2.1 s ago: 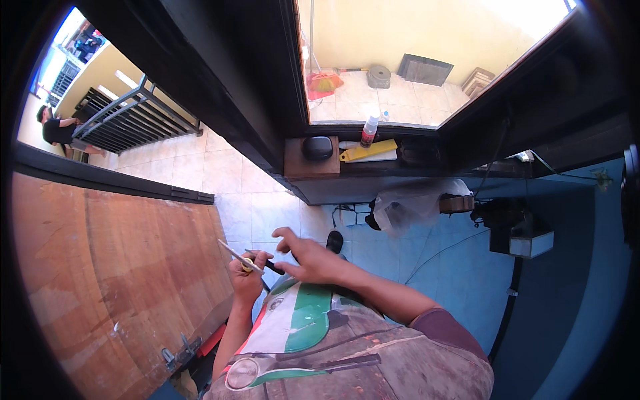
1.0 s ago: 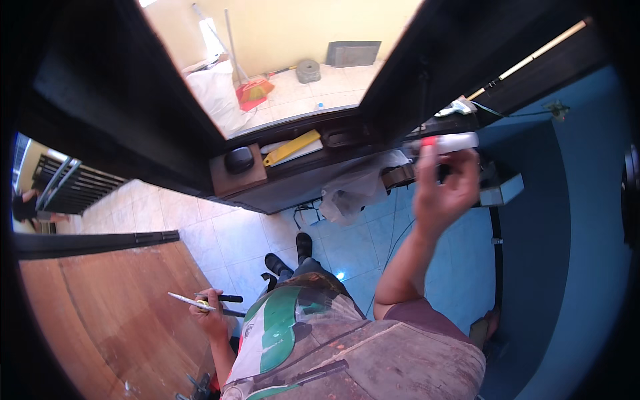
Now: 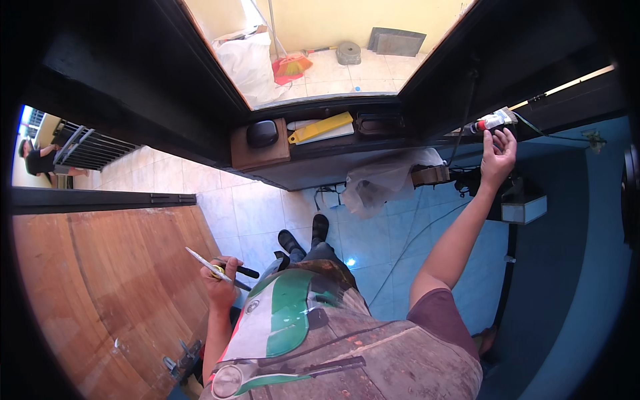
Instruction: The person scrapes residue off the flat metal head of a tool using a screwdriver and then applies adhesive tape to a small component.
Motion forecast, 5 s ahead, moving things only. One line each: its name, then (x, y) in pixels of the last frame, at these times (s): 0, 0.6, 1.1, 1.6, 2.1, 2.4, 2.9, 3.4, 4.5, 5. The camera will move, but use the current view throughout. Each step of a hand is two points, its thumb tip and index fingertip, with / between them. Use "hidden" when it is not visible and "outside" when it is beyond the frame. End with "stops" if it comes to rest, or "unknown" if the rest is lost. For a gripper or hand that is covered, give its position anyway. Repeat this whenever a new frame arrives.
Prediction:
long-handled scraper with metal head and yellow collar: (217, 271) (224, 271) (223, 274) (225, 271) (228, 270) (229, 271) (226, 273) (221, 269) (308, 367) outside
black-handled screwdriver: (243, 270) (249, 269) (247, 272) (250, 270) (251, 269) (253, 270) (249, 273) (248, 274) (333, 372) outside
flat yellow blade case: (321, 128) (310, 132) (311, 132) (367, 116) (372, 117) (382, 120) stops
flat white blade case: (332, 133) (332, 133) (332, 133) (332, 133) (332, 133) (312, 133) (316, 143) (297, 225) (342, 361) outside
small white case cap: hidden hidden hidden hidden hidden hidden hidden hidden (363, 377) outside
left hand: (234, 259)/(238, 266) (243, 259)/(244, 265) (242, 262)/(243, 267) (245, 260)/(246, 266) (247, 259)/(249, 265) (245, 259)/(250, 265) (244, 263)/(247, 269) (242, 263)/(245, 267) (331, 364)/(323, 362) outside
right hand: (490, 131)/(503, 129) (331, 140)/(318, 125) (329, 137)/(318, 128) (386, 123)/(377, 113) (387, 124)/(379, 114) (330, 144)/(322, 130) (329, 150)/(317, 136) (307, 249)/(309, 225) (357, 388)/(359, 380) outside

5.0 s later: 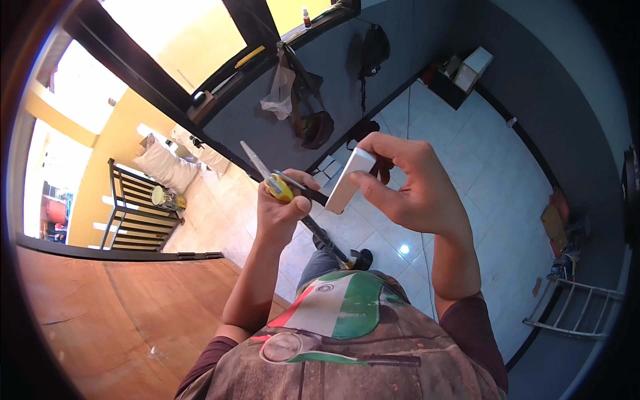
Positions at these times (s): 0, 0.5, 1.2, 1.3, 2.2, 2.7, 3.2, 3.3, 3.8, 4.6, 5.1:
long-handled scraper with metal head and yellow collar: (279, 188) (305, 233) (312, 251) (318, 253) (353, 267) (347, 266) (341, 270) (341, 270) (339, 271) (345, 264) (355, 264)
black-handled screwdriver: (314, 195) (353, 255) (358, 262) (360, 261) hidden hidden hidden hidden hidden hidden hidden
flat white blade case: (349, 181) (340, 223) (342, 244) (346, 248) (375, 261) (378, 262) (373, 262) (373, 261) (370, 260) (373, 253) (383, 255)
small white case cap: (362, 160) (415, 142) (400, 222) (398, 226) (433, 224) (449, 223) (426, 237) (423, 238) (416, 238) (425, 225) (434, 218)
flat metal cutter blade: hidden hidden hidden hidden hidden (411, 240) (391, 244) (389, 244) (386, 240) (389, 226) (395, 228)
left hand: (303, 199)/(310, 188) (350, 249)/(341, 242) (348, 271)/(336, 243) (353, 270)/(340, 245) (384, 270)/(375, 259) (383, 281)/(345, 279) (380, 278)/(356, 283) (379, 278)/(352, 284) (374, 275)/(352, 284) (381, 263)/(363, 274) (387, 270)/(372, 267)
right hand: (359, 177)/(362, 167) (399, 151)/(393, 158) (378, 230)/(374, 219) (358, 247)/(365, 235) (409, 261)/(412, 256) (433, 219)/(429, 223) (398, 240)/(405, 242) (395, 243)/(403, 245) (393, 240)/(396, 244) (398, 223)/(404, 233) (409, 223)/(414, 229)

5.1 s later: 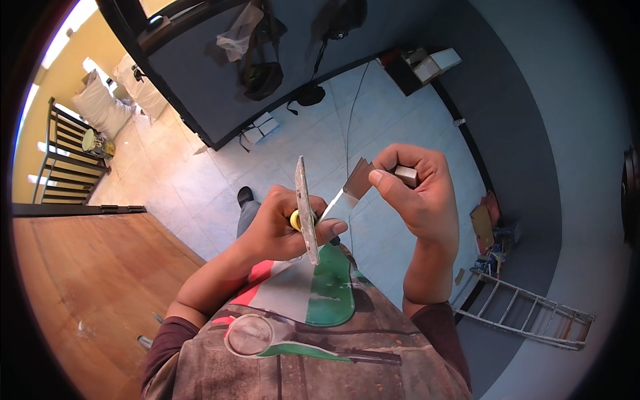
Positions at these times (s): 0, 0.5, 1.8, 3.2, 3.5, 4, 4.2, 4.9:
long-handled scraper with metal head and yellow collar: (300, 220) (299, 221) (277, 207) (261, 184) (270, 183) (283, 189) (279, 190) (184, 89)
flat white blade case: (335, 212) (334, 213) (301, 219) (287, 194) (294, 189) (306, 195) (303, 194) (198, 84)
small white case cap: (406, 175) (405, 175) (373, 167) (351, 123) (356, 126) (357, 142) (353, 138) (202, 34)
flat metal cutter blade: (359, 179) (354, 183) (328, 173) (302, 132) (309, 130) (319, 135) (313, 136) (184, 53)
left hand: (338, 231)/(321, 225) (338, 229)/(313, 231) (314, 207)/(296, 223) (300, 179)/(275, 203) (307, 178)/(286, 199) (315, 184)/(309, 197) (311, 181)/(309, 195) (197, 73)/(199, 90)
right hand: (377, 175)/(381, 184) (367, 177)/(374, 187) (337, 171)/(342, 180) (313, 114)/(312, 124) (322, 110)/(316, 114) (335, 116)/(325, 121) (328, 113)/(317, 121) (185, 41)/(185, 45)

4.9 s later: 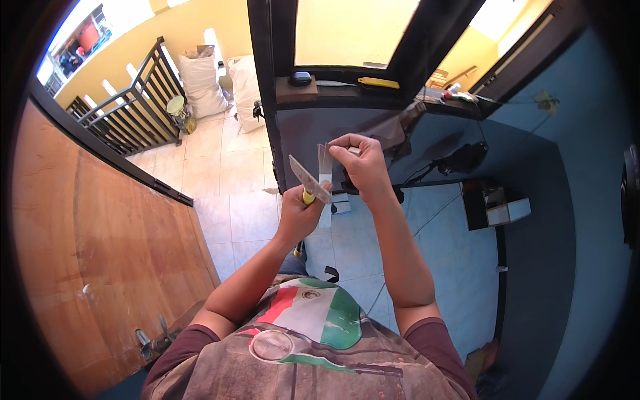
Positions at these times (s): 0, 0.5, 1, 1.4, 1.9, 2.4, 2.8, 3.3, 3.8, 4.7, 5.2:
long-handled scraper with metal head and yellow collar: (309, 195) (303, 140) (301, 140) (299, 140) (299, 145) (296, 152) (289, 156) (276, 165) (286, 155) (306, 146) (309, 145)
flat white blade case: (325, 200) (314, 147) (313, 145) (312, 144) (312, 141) (314, 151) (305, 158) (293, 166) (303, 157) (327, 138) (330, 139)
small white case cap: (353, 151) (334, 104) (333, 103) (338, 93) (362, 96) (374, 128) (367, 129) (360, 129) (354, 130) (336, 113) (337, 120)
flat metal cutter blade: (327, 160) (306, 89) (304, 86) (305, 78) (330, 62) (347, 80) (361, 81) (351, 83) (342, 82) stops
left hand: (330, 189)/(322, 205) (317, 135)/(315, 145) (316, 134)/(314, 147) (315, 134)/(309, 148) (317, 137)/(309, 147) (322, 147)/(314, 150) (312, 148)/(306, 159) (296, 157)/(288, 172) (308, 148)/(300, 160) (335, 148)/(317, 156) (338, 147)/(315, 156)
right hand: (333, 147)/(331, 150) (319, 102)/(320, 106) (319, 101)/(321, 105) (324, 88)/(325, 92) (366, 83)/(365, 84) (361, 117)/(361, 121) (376, 98)/(374, 104) (366, 105)/(364, 109) (354, 117)/(353, 119) (344, 104)/(325, 105) (337, 112)/(325, 114)

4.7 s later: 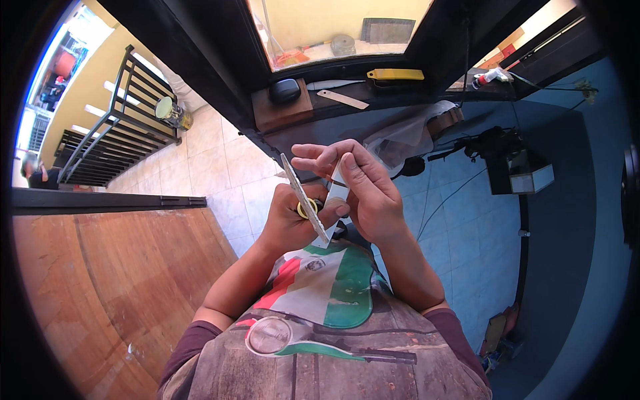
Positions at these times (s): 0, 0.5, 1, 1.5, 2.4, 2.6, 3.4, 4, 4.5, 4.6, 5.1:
long-handled scraper with metal head and yellow collar: (306, 208) (310, 209) (304, 205) (273, 194) (269, 204) (266, 213) (278, 194) (309, 169) (278, 176) (271, 180) (266, 182)
black-handled screwdriver: hidden hidden hidden (320, 191) (384, 117) (384, 119) (422, 151) (390, 183) (404, 115) (400, 104) (379, 101)
flat white blade case: (332, 205) (336, 207) (329, 205) (299, 195) (293, 207) (290, 213) (303, 190) (335, 150) (352, 105) (350, 100) (333, 95)
small white case cap: (340, 174) (342, 185) (338, 179) (297, 164) (290, 180) (285, 187) (296, 163) (314, 139) (333, 100) (332, 98) hidden
flat metal cutter blade: (343, 99) (343, 99) (343, 99) (343, 99) (343, 99) (342, 99) (371, 116) (349, 159) (357, 94) (351, 89) (331, 89)
left hand: (344, 208)/(322, 217) (349, 208)/(320, 220) (341, 203)/(329, 211) (305, 184)/(308, 189) (301, 198)/(299, 205) (296, 203)/(296, 213) (309, 178)/(300, 204) (334, 156)/(337, 165) (302, 155)/(309, 147) (293, 160)/(300, 151) (287, 163)/(295, 156)
right hand: (350, 155)/(322, 162) (341, 174)/(324, 175) (376, 166)/(344, 139) (324, 210)/(315, 185) (366, 101)/(368, 116) (363, 102)/(362, 113) (404, 129)/(399, 135) (383, 168)/(378, 167) (386, 103)/(384, 108) (381, 95)/(380, 101) (363, 88)/(363, 97)

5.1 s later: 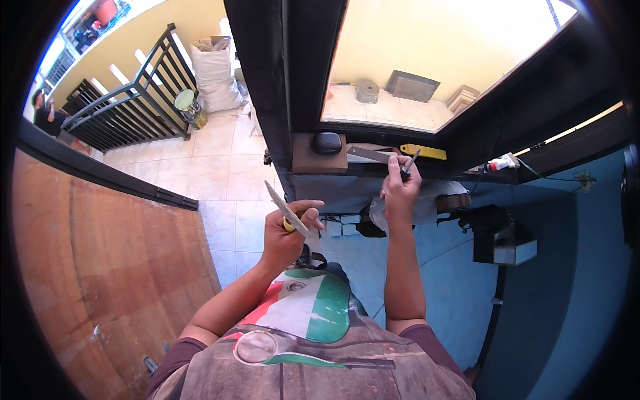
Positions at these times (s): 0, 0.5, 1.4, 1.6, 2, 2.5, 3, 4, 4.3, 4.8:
long-handled scraper with metal head and yellow collar: (290, 222) (303, 221) (325, 264) (398, 317) (442, 327) (432, 379) outside outside stops
black-handled screwdriver: (405, 172) (406, 176) (434, 256) (460, 298) (465, 364) outside outside outside outside outside
flat metal cutter blade: (371, 154) (372, 154) (412, 227) (456, 275) (481, 350) outside outside outside stops
left hand: (314, 210)/(321, 205) (331, 212)/(335, 211) (381, 333)/(368, 211) (422, 286)/(421, 241) (468, 341)/(468, 318) (452, 386)/(449, 380) (417, 399)/(423, 398) outside outside outside
right hand: (394, 157)/(392, 165) (398, 161)/(391, 167) (442, 236)/(430, 240) (467, 281)/(458, 282) (475, 348)/(469, 347) (451, 395)/(447, 392) outside/(417, 399) outside outside outside

